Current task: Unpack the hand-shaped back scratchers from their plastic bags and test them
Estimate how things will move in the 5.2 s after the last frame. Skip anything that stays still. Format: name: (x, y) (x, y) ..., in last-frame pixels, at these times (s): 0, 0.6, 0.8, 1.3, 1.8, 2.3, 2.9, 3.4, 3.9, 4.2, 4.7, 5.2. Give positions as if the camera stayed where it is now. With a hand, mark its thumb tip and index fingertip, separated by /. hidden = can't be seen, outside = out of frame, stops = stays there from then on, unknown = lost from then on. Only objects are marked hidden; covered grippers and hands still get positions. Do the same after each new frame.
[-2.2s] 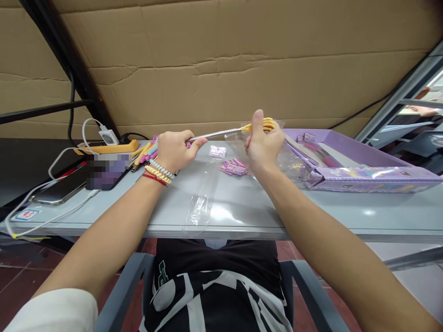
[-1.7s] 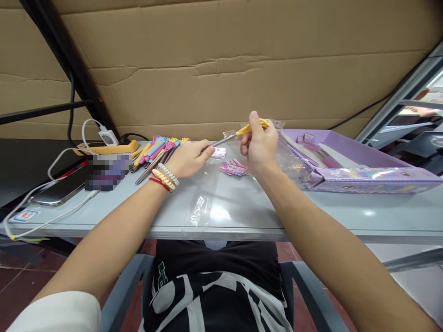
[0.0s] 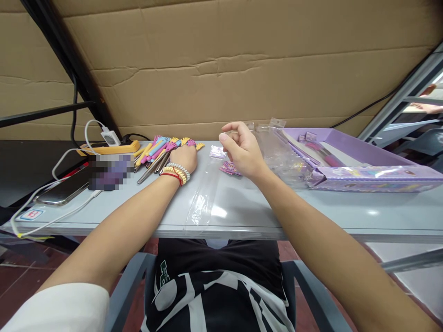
clear plastic bag: (206, 186) (206, 186) (206, 186) (206, 188) (207, 198) (186, 230) (211, 237) (228, 234) (240, 235) (193, 226) (181, 220) (185, 222)
pink printed label card: (217, 152) (217, 152) (217, 152) (219, 153) (219, 154) (211, 167) (214, 162) (214, 160) (215, 158) (217, 160) stops
left hand: (194, 155)/(191, 154) (203, 159)/(202, 161) (204, 159)/(203, 161) (214, 170)/(203, 168) (215, 166)/(220, 159) (206, 164)/(211, 154) (215, 163)/(219, 153) (219, 159)/(217, 151) (219, 167)/(220, 150) (215, 165)/(219, 149) (215, 157)/(218, 149) (219, 158)/(216, 145)
right hand: (219, 132)/(223, 134) (225, 131)/(229, 152) (225, 135)/(231, 155) (227, 134)/(232, 154) (225, 133)/(234, 154) (223, 135)/(231, 155) (220, 168)/(211, 158) (217, 161)/(209, 153) (220, 159)/(212, 146) (226, 158)/(218, 146) (227, 161)/(219, 165) (225, 155)/(221, 155)

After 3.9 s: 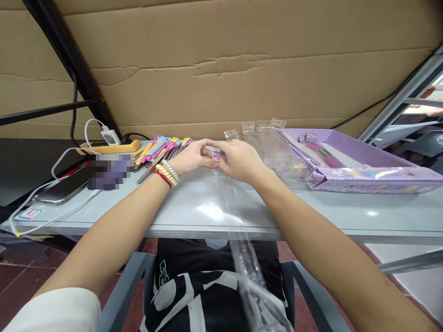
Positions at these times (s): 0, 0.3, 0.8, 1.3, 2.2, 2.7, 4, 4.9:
clear plastic bag: (239, 235) (193, 226) (180, 220) (184, 222) (182, 224) (189, 222) (199, 148) (281, 151)
pink printed label card: (215, 158) (217, 160) (216, 162) (218, 161) (232, 143) (233, 166) hidden hidden
left hand: (220, 167)/(221, 150) (215, 165)/(219, 149) (216, 157)/(218, 150) (220, 158)/(216, 145) (214, 167)/(215, 155) (214, 164)/(212, 153) (178, 133)/(175, 131) (198, 138)/(193, 136)
right hand: (221, 159)/(212, 147) (227, 159)/(218, 146) (228, 162)/(219, 165) (225, 155)/(221, 155) (240, 137)/(239, 145) (241, 153)/(239, 154) (207, 180)/(209, 142) (271, 150)/(274, 146)

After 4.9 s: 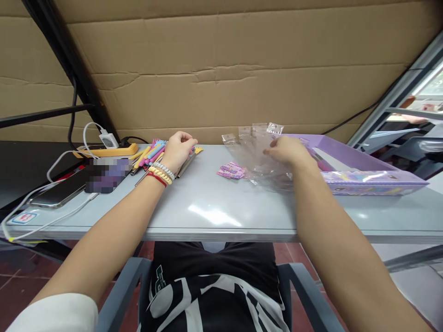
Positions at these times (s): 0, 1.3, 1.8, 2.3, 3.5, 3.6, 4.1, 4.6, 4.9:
purple hand-shaped back scratcher: hidden hidden hidden hidden (194, 138) (192, 136) (199, 140) (188, 135) (185, 137)
clear plastic bag with purple header card: hidden hidden hidden (324, 158) (190, 133) (187, 131) (197, 133) (187, 132) (186, 133)
purple handle sleeve: hidden hidden hidden hidden hidden hidden (210, 153) (205, 149) (203, 147)
left hand: (196, 142)/(191, 141) (209, 165)/(207, 166) (209, 167)/(206, 166) (209, 168)/(207, 167) (215, 146)/(213, 153) (213, 145)/(212, 152) (206, 140)/(200, 145) (198, 135)/(192, 138) (193, 130)/(187, 138)
right hand: (266, 154)/(269, 150) (320, 163)/(325, 162) (322, 165)/(327, 166) (327, 153)/(329, 154) (222, 157)/(219, 158) (221, 157)/(217, 156) (215, 167)/(219, 160) (225, 157)/(223, 153) (224, 157)/(224, 159)

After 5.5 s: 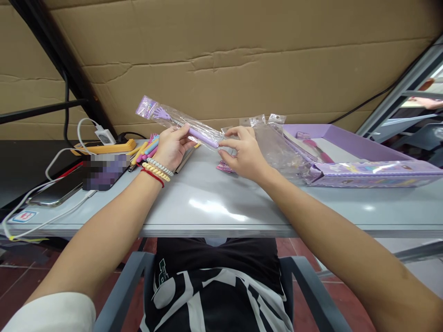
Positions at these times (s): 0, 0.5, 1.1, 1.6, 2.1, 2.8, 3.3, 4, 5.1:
purple hand-shaped back scratcher: (185, 128) (188, 127) (195, 130) (220, 119) (299, 72) (263, 107) (250, 126) (239, 135) (265, 117)
clear plastic bag with purple header card: (183, 125) (184, 124) (187, 129) (178, 123) (195, 162) (206, 205) stops
purple handle sleeve: (203, 138) (207, 138) (218, 139) (248, 120) (313, 87) (246, 134) (228, 143) (220, 146) (207, 147)
left hand: (194, 122)/(185, 131) (200, 125)/(191, 131) (182, 112)/(186, 126) (142, 106)/(157, 121) (178, 128)/(173, 134) (206, 143)/(201, 146) (221, 154)/(213, 164) (226, 145)/(225, 152) (218, 146)/(206, 155)
right hand: (220, 150)/(215, 149) (220, 148)/(217, 146) (223, 145)/(223, 148) (249, 117)/(250, 125) (327, 86)/(319, 98) (237, 120)/(239, 141) (232, 122)/(234, 139) (226, 131)/(230, 139) (281, 95)/(286, 105)

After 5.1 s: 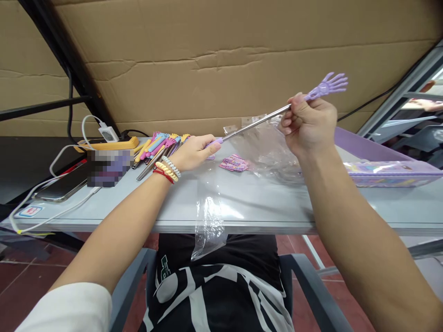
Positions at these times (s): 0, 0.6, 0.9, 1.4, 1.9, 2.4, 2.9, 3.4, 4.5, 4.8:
purple hand-shaped back scratcher: (270, 116) (265, 103) (258, 108) (269, 109) (272, 108) (281, 110) (285, 104) (289, 107) (284, 89) (288, 96)
purple handle sleeve: (211, 145) (215, 145) (215, 147) (217, 152) (221, 151) (223, 148) (217, 148) (222, 149) (216, 146) (216, 150)
left hand: (223, 144)/(210, 153) (221, 145)/(217, 151) (224, 146)/(221, 152) (239, 161)/(226, 156) (238, 154)/(228, 157) (239, 153)/(223, 157) (239, 160)/(223, 154) (238, 154)/(225, 158) (244, 160)/(215, 154) (242, 164)/(219, 156)
right hand: (286, 94)/(291, 104) (226, 98)/(233, 124) (220, 114)/(238, 134) (222, 119)/(245, 134) (226, 122)/(250, 129) (232, 117)/(256, 129) (221, 128)/(246, 133) (229, 121)/(255, 131) (217, 119)/(242, 128) (212, 131)/(242, 133)

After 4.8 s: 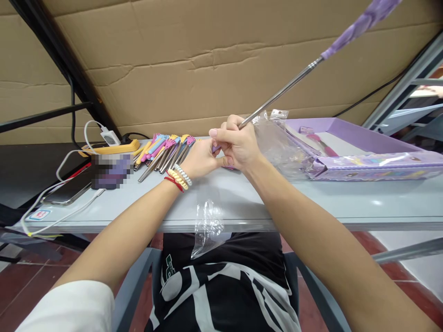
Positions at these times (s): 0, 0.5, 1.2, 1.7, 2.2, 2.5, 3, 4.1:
purple hand-shaped back scratcher: (284, 90) (296, 101) (277, 83) (303, 95) (308, 91) (322, 95) (331, 84) (301, 45)
purple handle sleeve: (215, 148) (218, 150) (214, 144) (217, 149) (216, 145) (218, 147) (217, 150) (153, 129)
left hand: (240, 161)/(218, 155) (236, 158)/(214, 158) (242, 157)/(212, 153) (240, 157)/(214, 156) (241, 155)/(210, 154) (243, 159)/(217, 154) (245, 161)/(208, 157) (158, 133)/(156, 130)
right hand: (207, 130)/(239, 131) (220, 126)/(246, 133) (220, 121)/(238, 124) (218, 124)/(247, 134) (232, 110)/(250, 128) (225, 113)/(244, 134) (241, 90)/(253, 128) (262, 78)/(254, 124)

